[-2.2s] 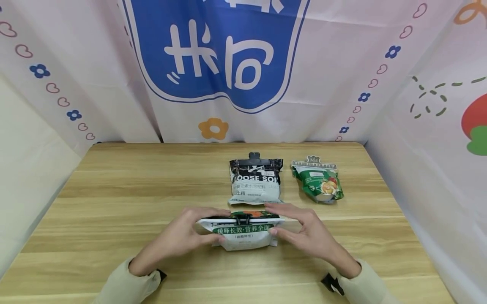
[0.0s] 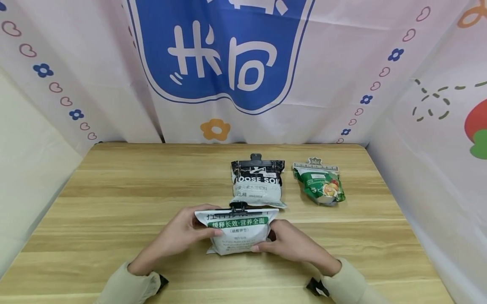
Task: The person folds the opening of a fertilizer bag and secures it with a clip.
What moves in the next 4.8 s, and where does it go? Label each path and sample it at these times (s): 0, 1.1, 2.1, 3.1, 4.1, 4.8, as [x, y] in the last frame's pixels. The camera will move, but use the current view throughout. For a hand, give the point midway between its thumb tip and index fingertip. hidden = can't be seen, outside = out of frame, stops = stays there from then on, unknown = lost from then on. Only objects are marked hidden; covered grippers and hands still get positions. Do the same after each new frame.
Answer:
white and green fertilizer bag with black clip: [238, 231] [215, 213] [188, 197] [181, 186] stops
left hand: [218, 221] [190, 198] [165, 179] [159, 170] [160, 175] [157, 174]
right hand: [242, 237] [224, 228] [201, 212] [191, 195] [193, 192] [199, 195]

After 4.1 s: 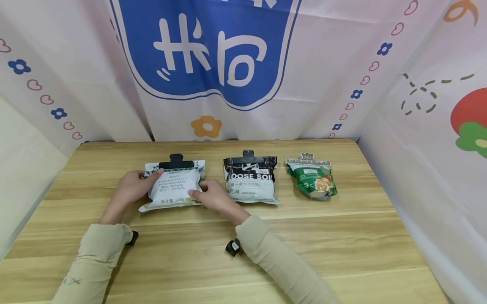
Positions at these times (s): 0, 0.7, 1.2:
left hand: [150, 174] [146, 173] [138, 169]
right hand: [185, 191] [191, 194] [218, 173]

